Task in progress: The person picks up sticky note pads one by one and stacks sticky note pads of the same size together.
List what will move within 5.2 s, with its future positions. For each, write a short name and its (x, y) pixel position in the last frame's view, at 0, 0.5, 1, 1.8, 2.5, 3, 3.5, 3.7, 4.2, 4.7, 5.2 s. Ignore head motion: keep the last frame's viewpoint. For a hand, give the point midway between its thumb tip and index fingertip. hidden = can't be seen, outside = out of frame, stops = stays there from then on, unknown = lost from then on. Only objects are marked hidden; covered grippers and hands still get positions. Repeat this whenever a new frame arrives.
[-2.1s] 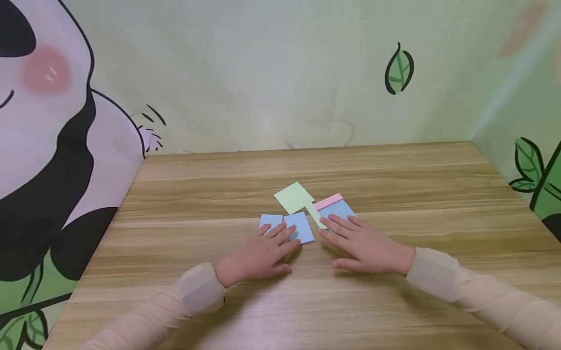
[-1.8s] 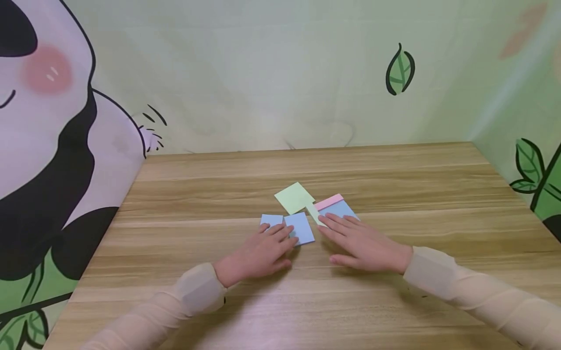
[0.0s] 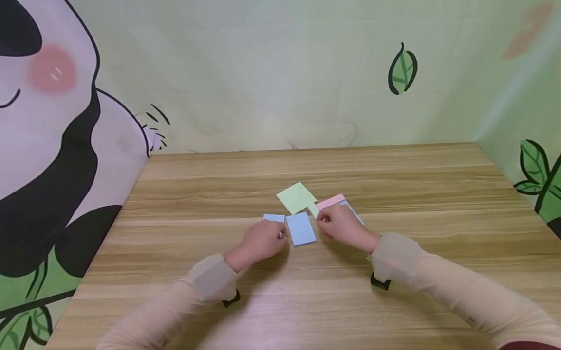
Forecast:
right hand: (312, 220) (311, 224) (306, 223) (305, 226) (306, 229) (307, 223) (307, 224) (306, 225) (306, 225) (305, 224) (301, 220)

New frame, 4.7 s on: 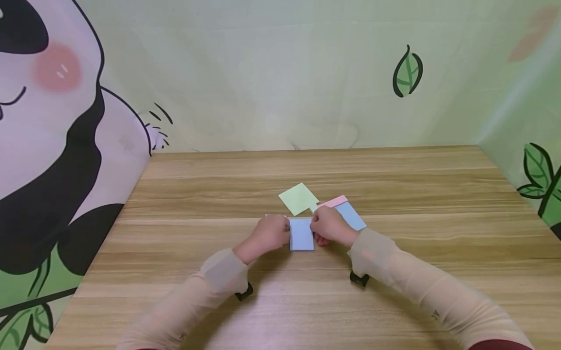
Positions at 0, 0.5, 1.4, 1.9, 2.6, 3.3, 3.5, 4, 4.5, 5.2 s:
left hand: (283, 231) (284, 230) (279, 232) (271, 228) (260, 229) (258, 233) (258, 234) (258, 237) (257, 233) (258, 231)
right hand: (308, 225) (304, 221) (287, 223) (283, 221) (279, 219) (277, 222) (276, 223) (276, 227) (279, 232) (280, 236)

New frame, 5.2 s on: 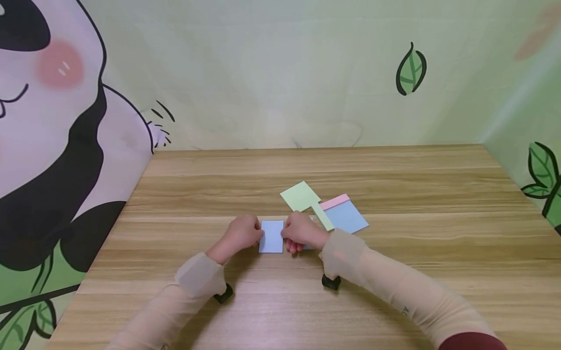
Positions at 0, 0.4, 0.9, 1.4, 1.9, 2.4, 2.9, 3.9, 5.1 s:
left hand: (259, 230) (259, 231) (256, 232) (255, 232) (258, 228) (262, 225) (268, 228) (267, 229) (272, 226)
right hand: (282, 234) (280, 235) (278, 236) (276, 237) (281, 232) (292, 229) (298, 231) (306, 235) (310, 235)

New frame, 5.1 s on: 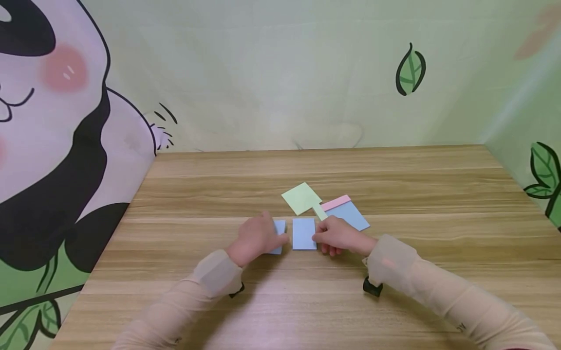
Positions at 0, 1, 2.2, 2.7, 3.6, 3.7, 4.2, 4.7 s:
small blue sticky note pad: (273, 237) (289, 238) (299, 235) (302, 233) stops
left hand: (274, 227) (289, 228) (300, 224) (301, 223) (299, 220) (297, 221) (289, 246) (286, 247)

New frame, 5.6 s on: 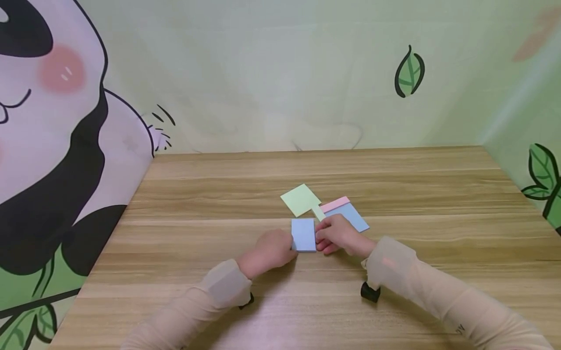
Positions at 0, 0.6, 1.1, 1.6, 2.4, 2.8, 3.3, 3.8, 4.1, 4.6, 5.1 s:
left hand: (286, 246) (283, 229) (284, 232) (287, 235) (285, 243) (288, 247) (286, 245) (286, 246) (286, 245) (285, 247) (297, 242)
right hand: (310, 230) (310, 223) (309, 221) (310, 221) (309, 219) (308, 220) (308, 221) (308, 222) (308, 224) (315, 223) (328, 219)

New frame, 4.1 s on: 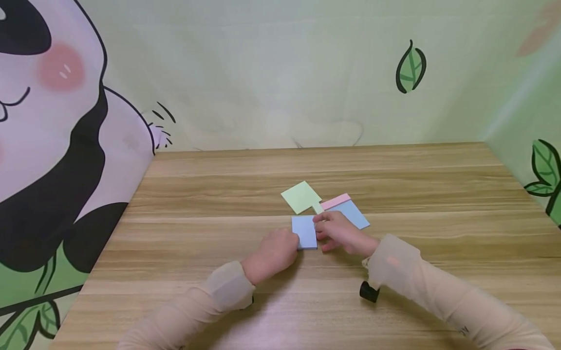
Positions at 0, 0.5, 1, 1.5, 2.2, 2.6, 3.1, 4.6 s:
left hand: (287, 242) (285, 244) (297, 239) (313, 241) (325, 242) stops
right hand: (309, 221) (315, 220) (328, 216) (334, 213) (337, 206) (342, 203) (345, 201) (350, 208)

